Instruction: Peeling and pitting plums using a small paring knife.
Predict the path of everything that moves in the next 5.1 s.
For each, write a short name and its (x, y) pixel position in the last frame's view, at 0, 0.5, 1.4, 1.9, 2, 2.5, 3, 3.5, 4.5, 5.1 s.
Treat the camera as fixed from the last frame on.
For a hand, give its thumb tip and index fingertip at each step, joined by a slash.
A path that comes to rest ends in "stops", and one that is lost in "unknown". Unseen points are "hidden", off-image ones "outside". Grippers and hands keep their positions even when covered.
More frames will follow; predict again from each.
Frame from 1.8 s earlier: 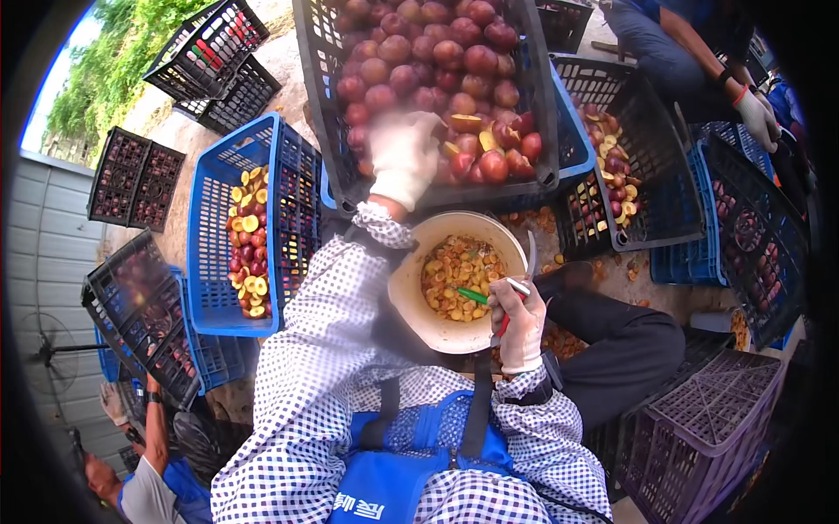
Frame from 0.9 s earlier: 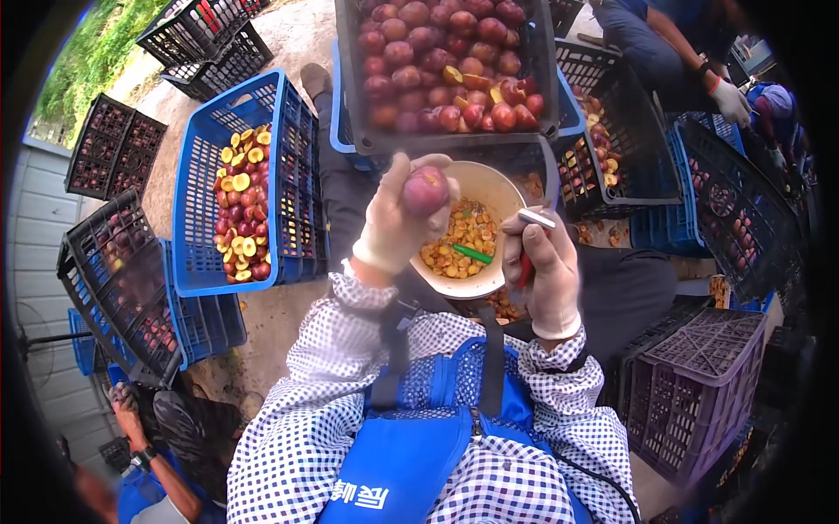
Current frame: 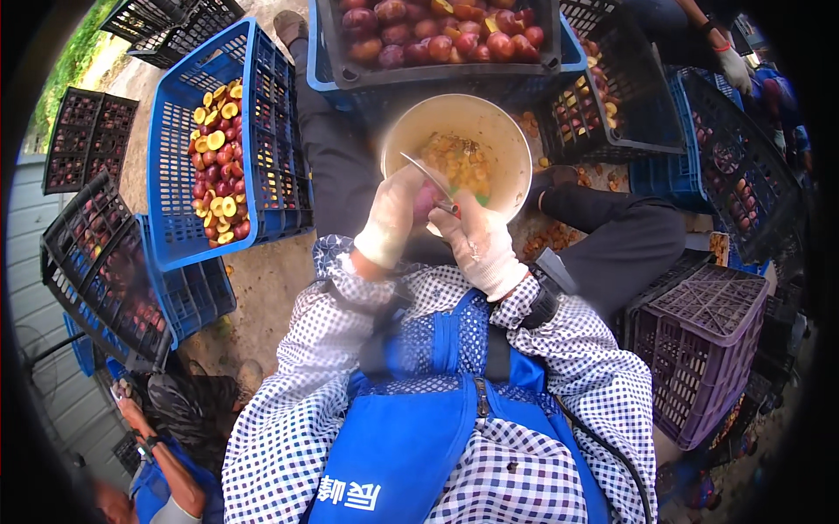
curved paring knife with red handle: (442, 194) (483, 182) (443, 181) (435, 153) (440, 157) (461, 178) (481, 199) (487, 103) (460, 126) (513, 161)
purple-red plum: (426, 199) (403, 169) (426, 168) (429, 163) (430, 176) (437, 177) (389, 163) (446, 145) (359, 185) hidden
left hand: (415, 165)/(444, 184) (387, 142)/(419, 149) (427, 176)/(438, 152) (447, 177)/(452, 152) (449, 191)/(434, 156) (459, 196)/(445, 154) (414, 180)/(410, 157) (467, 150)/(442, 100) (342, 165)/(370, 161) (539, 38)/(520, 4)
right hand: (431, 217)/(452, 214) (483, 194)/(479, 210) (441, 202)/(449, 195) (437, 203)/(433, 192) (443, 214)/(440, 199) (446, 210)/(439, 189) (494, 217)/(491, 216) (461, 108)/(456, 109) (438, 141)/(439, 152) (496, 161)/(491, 169)

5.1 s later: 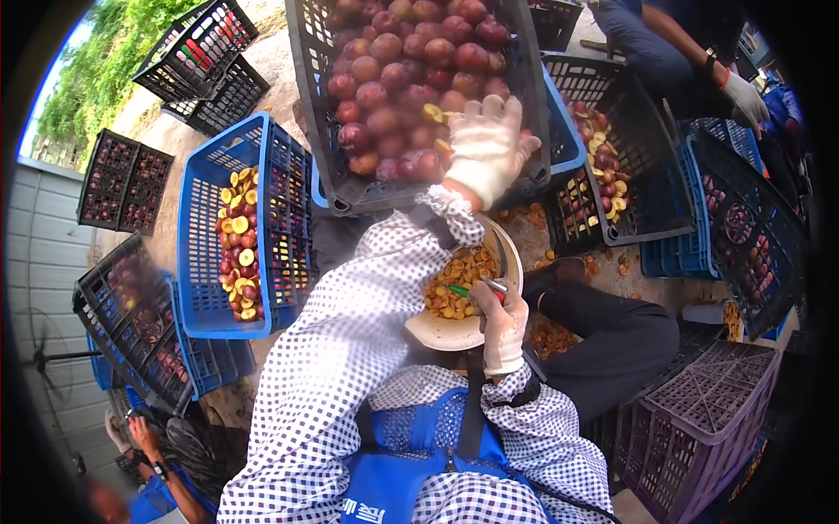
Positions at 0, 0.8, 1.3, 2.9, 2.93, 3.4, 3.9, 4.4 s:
curved paring knife with red handle: (498, 280) (508, 279) (480, 296) (427, 312) (428, 311) (474, 332) (425, 317) (436, 314)
red plum: hidden hidden hidden (412, 316) (412, 315) (359, 276) (394, 301) (405, 306)
left hand: (532, 142)/(512, 104) (388, 117)/(379, 102) (436, 137)/(416, 123) (396, 283)/(427, 308) (395, 284)/(426, 305) (350, 274)/(374, 258) (362, 300)/(417, 281) (404, 321)/(419, 287)
right hand: (480, 283)/(478, 287) (491, 279)/(482, 289) (473, 305)/(466, 310) (421, 333)/(440, 332) (422, 329)/(439, 331) (459, 349)/(453, 357) (421, 342)/(437, 336) (431, 338)/(438, 333)

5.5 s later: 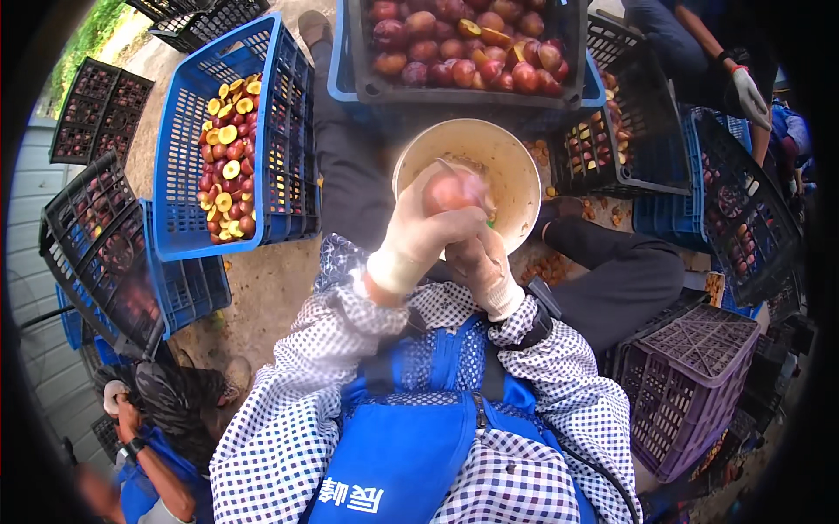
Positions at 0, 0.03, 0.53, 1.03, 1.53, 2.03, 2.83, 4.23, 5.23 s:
curved paring knife with red handle: hidden hidden (481, 229) (528, 148) (503, 148) (537, 152) (522, 193) (460, 195) (451, 201)
red plum: (454, 195) (453, 198) (447, 210) (461, 183) (475, 198) (468, 197) (384, 67) hidden hidden
red plum: hidden hidden hidden hidden hidden hidden hidden (444, 199) (424, 173)
left hand: (476, 220)/(471, 183) (480, 221)/(467, 183) (473, 246)/(453, 203) (454, 185)/(472, 148) (489, 206)/(475, 151) (442, 161)/(488, 179) (421, 67)/(389, 50) (415, 154)/(455, 185) (391, 155)/(437, 145)
right hand: (464, 235)/(445, 203) (463, 234)/(445, 204) (475, 251)/(458, 234) (516, 160)/(496, 169) (484, 159)/(470, 161) (506, 147)/(497, 154) (506, 192)/(498, 200) (453, 220)/(470, 222) (440, 224)/(456, 225)

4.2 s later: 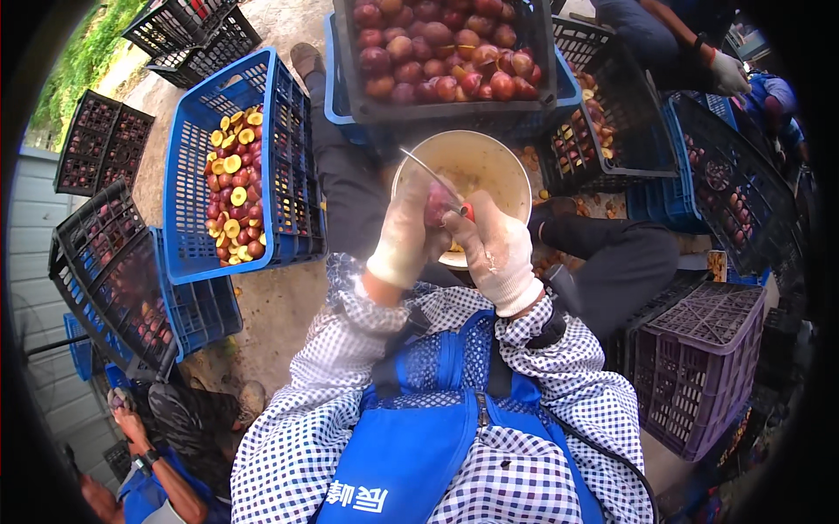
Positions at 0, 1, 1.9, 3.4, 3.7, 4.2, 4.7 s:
curved paring knife with red handle: (452, 196) (446, 205) (447, 177) (496, 127) (484, 136) (469, 149) (532, 158)
red plum: (439, 203) (419, 181) (446, 193) (465, 180) (459, 187) (447, 207) (447, 165)
left hand: (409, 164)/(448, 191) (388, 167)/(429, 155) (469, 201)/(472, 182) (465, 198)/(471, 138) (469, 186)/(455, 146) (431, 166)/(469, 178) (459, 156)/(461, 150)
right hand: (448, 219)/(465, 220) (438, 227)/(453, 227) (455, 235)/(439, 222) (485, 143)/(464, 151) (454, 151)/(456, 154) (452, 155)/(461, 169) (507, 158)/(501, 157)

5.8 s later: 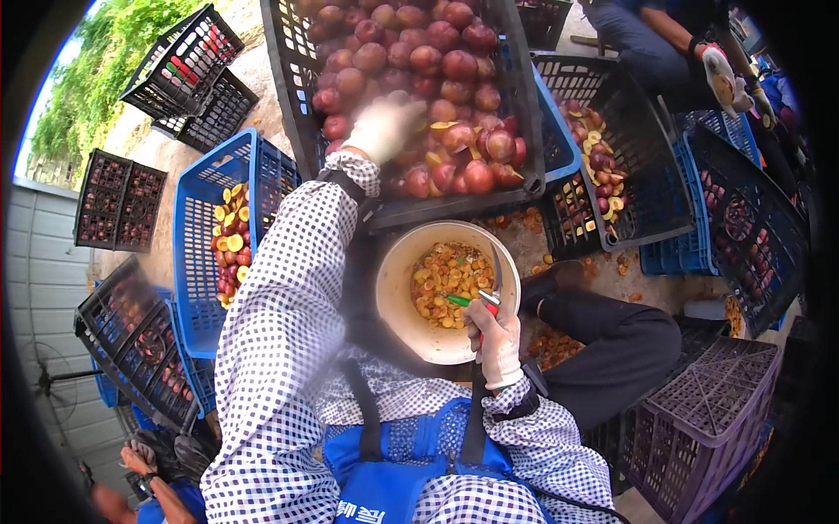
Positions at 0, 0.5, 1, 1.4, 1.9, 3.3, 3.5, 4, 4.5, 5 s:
curved paring knife with red handle: (494, 293) (497, 277) (435, 320) (431, 323) (463, 334) hidden (409, 293) (402, 297) (394, 302) (504, 310)
purple and orange-red plum: hidden (397, 239) (417, 315) (418, 330) (397, 323) (412, 320) (404, 318) (406, 317) (394, 326) (374, 323)
left hand: (415, 129)/(422, 105) (357, 206)/(417, 210) (387, 282)/(429, 297) (406, 293)/(437, 317) (377, 314)/(417, 301) (430, 344)/(415, 305) (421, 344)/(424, 303) (424, 338)/(418, 303) (421, 352)/(409, 312) (383, 350)/(393, 293)
right hand: (476, 300)/(472, 313) (493, 295)/(475, 296) (423, 337)/(445, 335) (424, 342)/(441, 340) (458, 353)/(461, 351) (417, 355)/(410, 337) (420, 353)/(404, 318) (421, 352)/(405, 332) (421, 360)/(409, 344) (494, 331)/(484, 329)

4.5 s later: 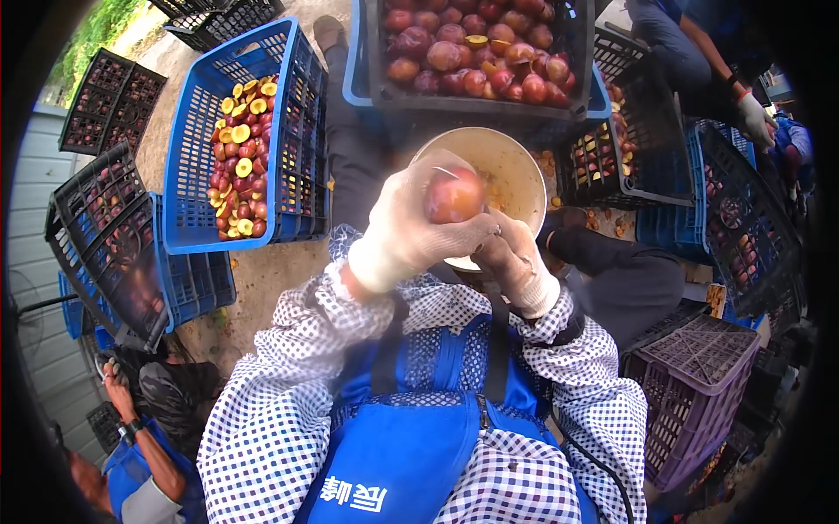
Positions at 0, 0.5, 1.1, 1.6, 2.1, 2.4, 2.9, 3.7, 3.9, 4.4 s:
curved paring knife with red handle: (452, 174) (550, 209) (495, 152) (509, 154) (539, 191) (523, 197) (523, 196) (483, 192) (477, 216) (471, 206)
purple and orange-red plum: (454, 195) (424, 195) (465, 216) (471, 210) hidden hidden hidden hidden hidden hidden
purple-red plum: hidden hidden hidden hidden hidden hidden hidden (468, 189) (464, 210) (459, 211)
left hand: (482, 225)/(470, 184) (436, 222)/(445, 171) (458, 172)/(484, 167) (463, 182)/(487, 181) (286, 120)/(270, 116) (498, 65)/(482, 33) (430, 63)/(432, 37) (469, 185)/(481, 166) (456, 189)/(470, 190) (454, 186)/(471, 194)
right hand: (474, 240)/(456, 226) (540, 226)/(525, 228) (467, 165)/(472, 182) (490, 168)/(492, 175) (525, 189)/(513, 191) (509, 196)/(499, 210) (513, 198)/(495, 214) (478, 217)/(485, 220) (472, 232)/(486, 229) (475, 232)/(482, 228)

